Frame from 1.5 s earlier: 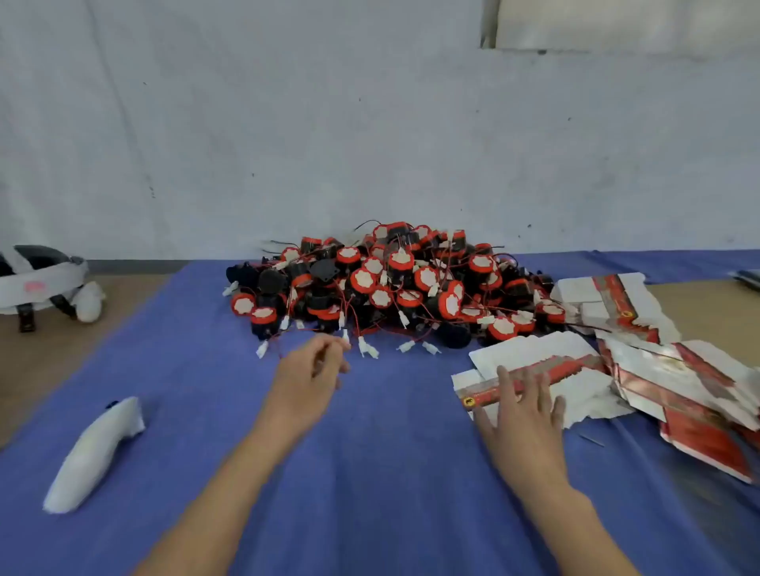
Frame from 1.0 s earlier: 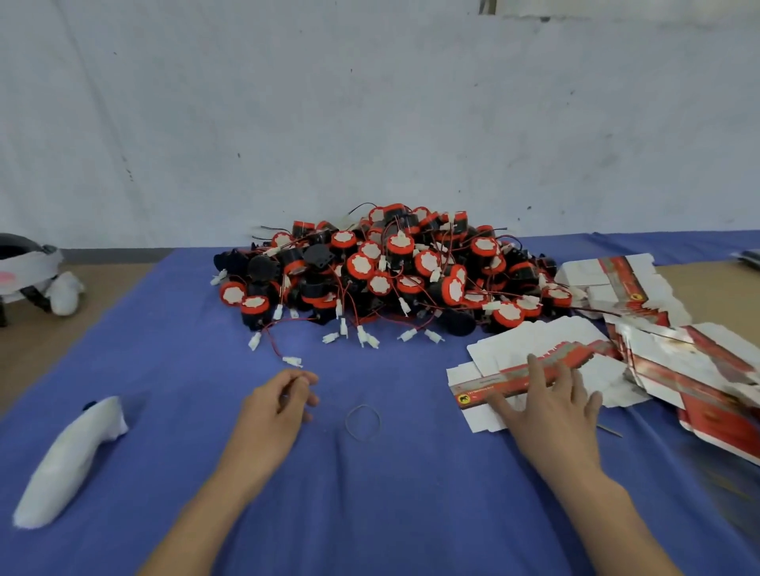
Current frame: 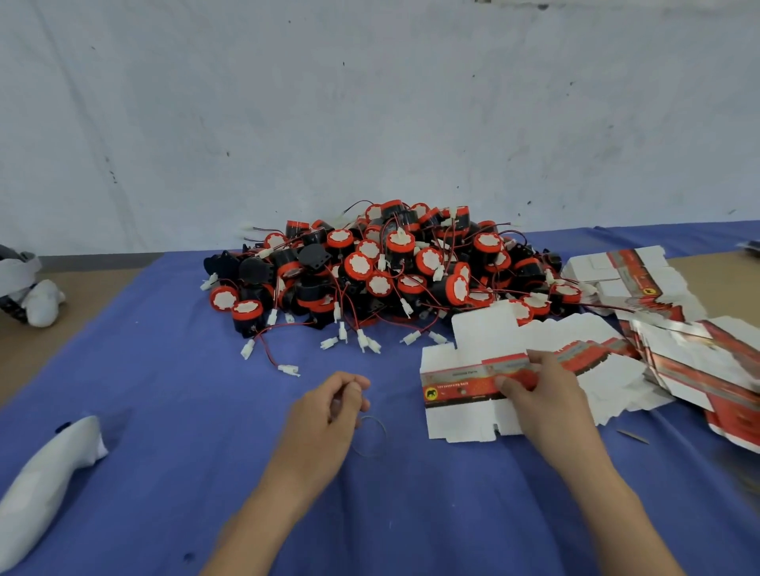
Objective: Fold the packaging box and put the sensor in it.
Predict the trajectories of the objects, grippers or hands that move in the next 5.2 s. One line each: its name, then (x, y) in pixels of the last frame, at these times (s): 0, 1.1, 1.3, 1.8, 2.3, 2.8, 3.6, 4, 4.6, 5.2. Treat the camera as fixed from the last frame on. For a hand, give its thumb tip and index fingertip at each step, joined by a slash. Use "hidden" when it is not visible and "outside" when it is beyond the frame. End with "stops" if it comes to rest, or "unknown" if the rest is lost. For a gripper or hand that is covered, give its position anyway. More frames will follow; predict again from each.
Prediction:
red and white packaging box: (477, 380) (374, 392) (371, 398) (361, 405) (430, 356) (401, 390) (332, 373) (373, 369) (358, 395) (361, 410)
left hand: (351, 383)/(370, 386) (390, 422)/(410, 391) (397, 414)/(397, 374) (377, 392)/(354, 350) (313, 373)/(328, 344) (433, 483)/(409, 366) (319, 376)/(358, 347) (383, 426)/(364, 351) (338, 393)/(364, 357) (348, 420)/(355, 364)
right hand: (502, 375)/(517, 351) (388, 359)/(414, 330) (404, 366)/(397, 334) (393, 367)/(369, 332) (466, 348)/(416, 349) (413, 341)/(416, 301) (322, 428)/(357, 311) (394, 370)/(384, 308) (369, 387)/(359, 344) (364, 406)/(356, 386)

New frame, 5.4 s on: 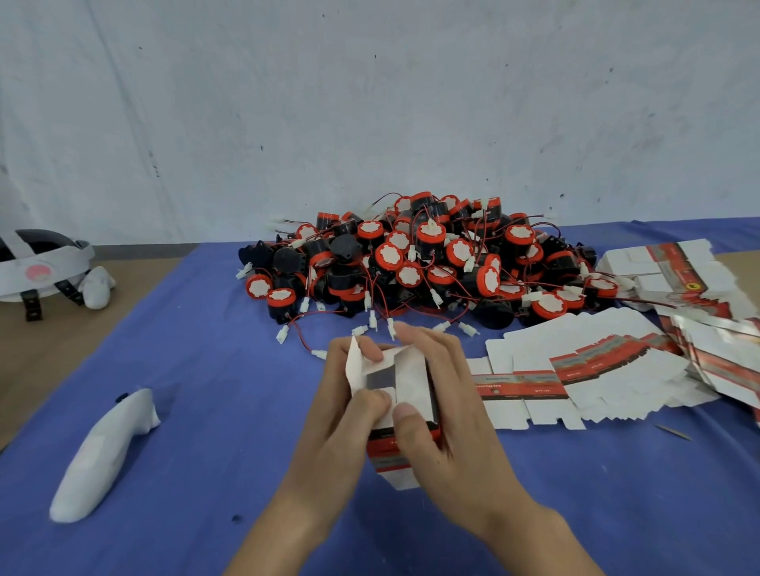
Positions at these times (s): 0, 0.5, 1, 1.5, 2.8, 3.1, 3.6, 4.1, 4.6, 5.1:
red and white packaging box: (393, 394) (415, 386) (411, 393) (411, 395) (395, 397) (410, 394) stops
red and black round sensor: (389, 257) (389, 257) (389, 257) (389, 257) (389, 257) (389, 257) (391, 257) (459, 123) (494, 356) (437, 375)
left hand: (383, 403)/(387, 362) (345, 334)/(399, 320) (418, 386)/(418, 352) (405, 375)/(417, 345) (375, 392)/(402, 376) (359, 274)/(368, 261) (395, 271)/(368, 245) (468, 155)/(445, 94) (454, 362)/(499, 309) (432, 337)/(456, 333)
right hand: (397, 399)/(390, 332) (421, 383)/(412, 344) (397, 400)/(411, 332) (398, 406)/(410, 332) (401, 427)/(403, 363) (474, 339)/(479, 298) (496, 328)/(510, 291) (544, 280)/(525, 260) (492, 344)/(480, 290) (416, 387)/(423, 339)

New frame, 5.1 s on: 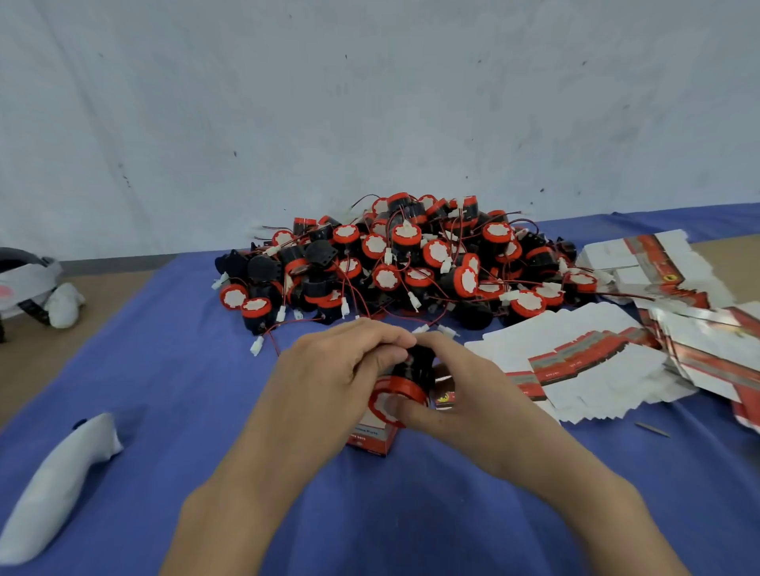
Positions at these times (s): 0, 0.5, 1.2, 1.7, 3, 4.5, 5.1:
red and white packaging box: (373, 435) (373, 435) (373, 435) (361, 407) (380, 382) (387, 397) (385, 396)
red and black round sensor: (401, 387) (439, 330) (392, 323) (337, 355) (383, 398) (385, 410) (385, 408)
left hand: (395, 347)/(419, 343) (384, 324)/(400, 325) (372, 333)/(364, 293) (318, 344)/(314, 349) (355, 398)/(359, 404) (359, 413)/(346, 415) (364, 410)/(363, 388)
right hand: (379, 402)/(386, 350) (443, 323)/(437, 299) (402, 336)/(368, 320) (351, 423)/(397, 338) (382, 428)/(366, 388) (368, 438)/(398, 409) (371, 437)/(384, 389)

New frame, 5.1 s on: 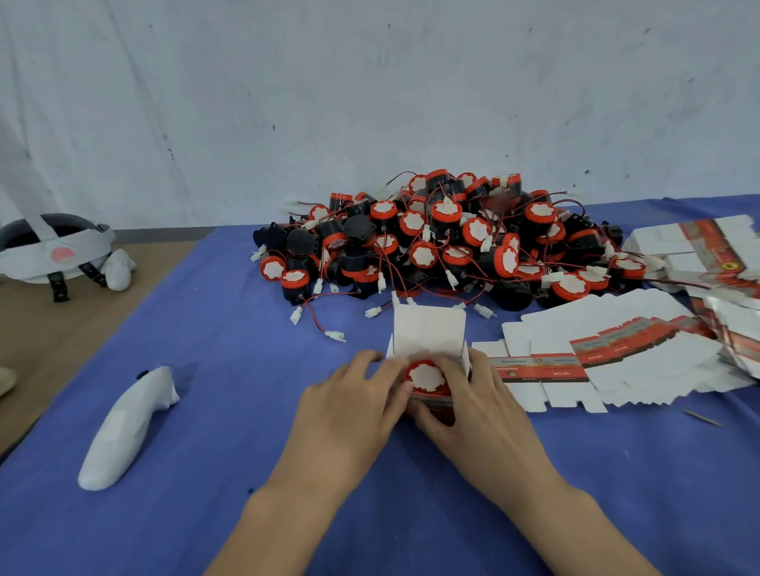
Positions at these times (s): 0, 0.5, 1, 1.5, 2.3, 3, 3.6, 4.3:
red and white packaging box: (427, 366) (411, 381) (411, 387) (409, 395) (408, 400) (407, 398) stops
red and black round sensor: (426, 378) (409, 382) hidden hidden hidden hidden hidden hidden
left hand: (407, 377)/(404, 358) (373, 354)/(372, 341) (387, 373)/(396, 351) (376, 371)/(402, 374) (396, 392)/(405, 375) (395, 414)/(411, 376) (390, 418)/(413, 381) (379, 405)/(383, 403)
right hand: (412, 403)/(424, 361) (461, 356)/(462, 310) (431, 386)/(418, 356) (437, 381)/(416, 366) (421, 391)/(399, 381) (425, 422)/(399, 379) (424, 424)/(401, 386) (422, 421)/(393, 398)

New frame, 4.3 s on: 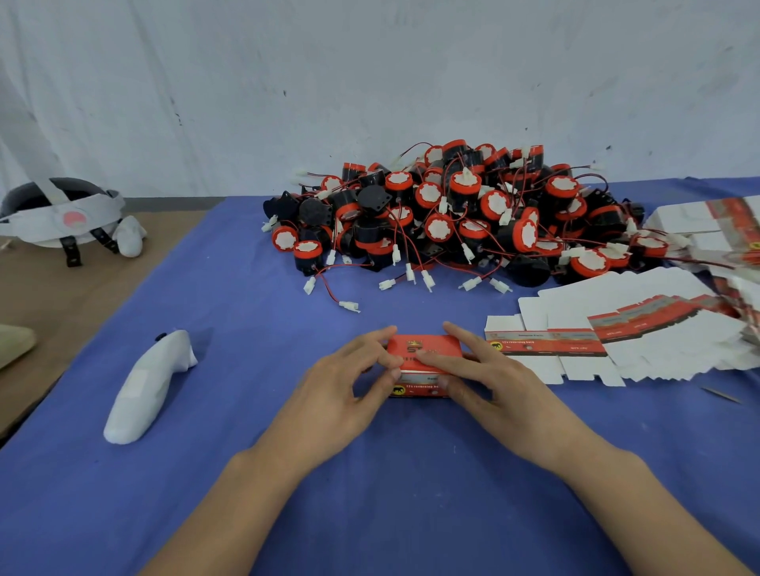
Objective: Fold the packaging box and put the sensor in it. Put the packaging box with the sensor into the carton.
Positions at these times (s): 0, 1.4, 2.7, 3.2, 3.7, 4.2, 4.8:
red and white packaging box: (423, 363) (502, 356) hidden hidden hidden hidden hidden
red and white packaging box: (544, 342) (544, 342) (544, 342) (544, 342) (495, 361) (500, 357) (498, 319)
left hand: (398, 372)/(401, 371) (454, 302)/(488, 330) (572, 278)/(612, 274) (416, 334)/(423, 331) (430, 336)/(439, 329) (495, 394)/(477, 335) (470, 345)/(475, 341)
right hand: (441, 388)/(413, 365) (539, 310)/(505, 339) (607, 372)/(575, 331) (492, 325)/(519, 290) (486, 339)/(483, 311) (532, 333)/(535, 309) (510, 312)/(525, 295)

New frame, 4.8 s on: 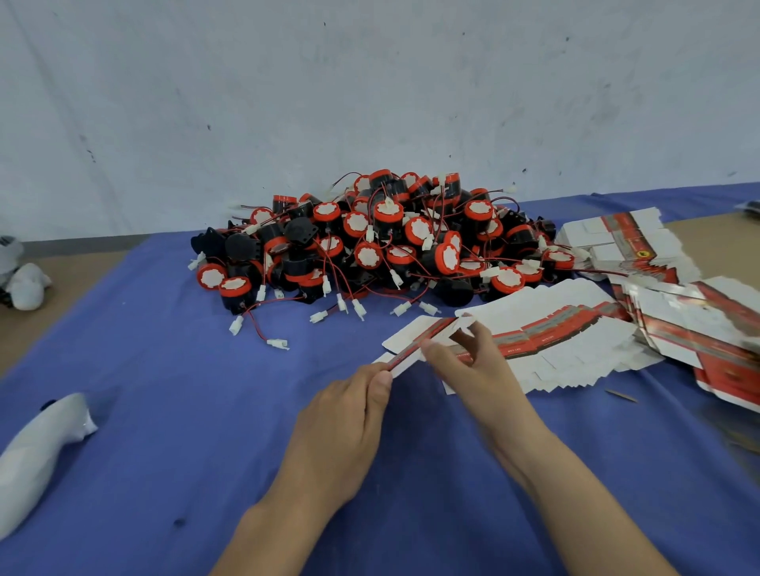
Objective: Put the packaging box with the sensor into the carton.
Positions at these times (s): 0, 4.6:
red and white packaging box: (418, 346) (396, 366)
left hand: (382, 378)/(396, 371) (363, 339)/(403, 344)
right hand: (426, 338)/(441, 319) (414, 350)/(403, 287)

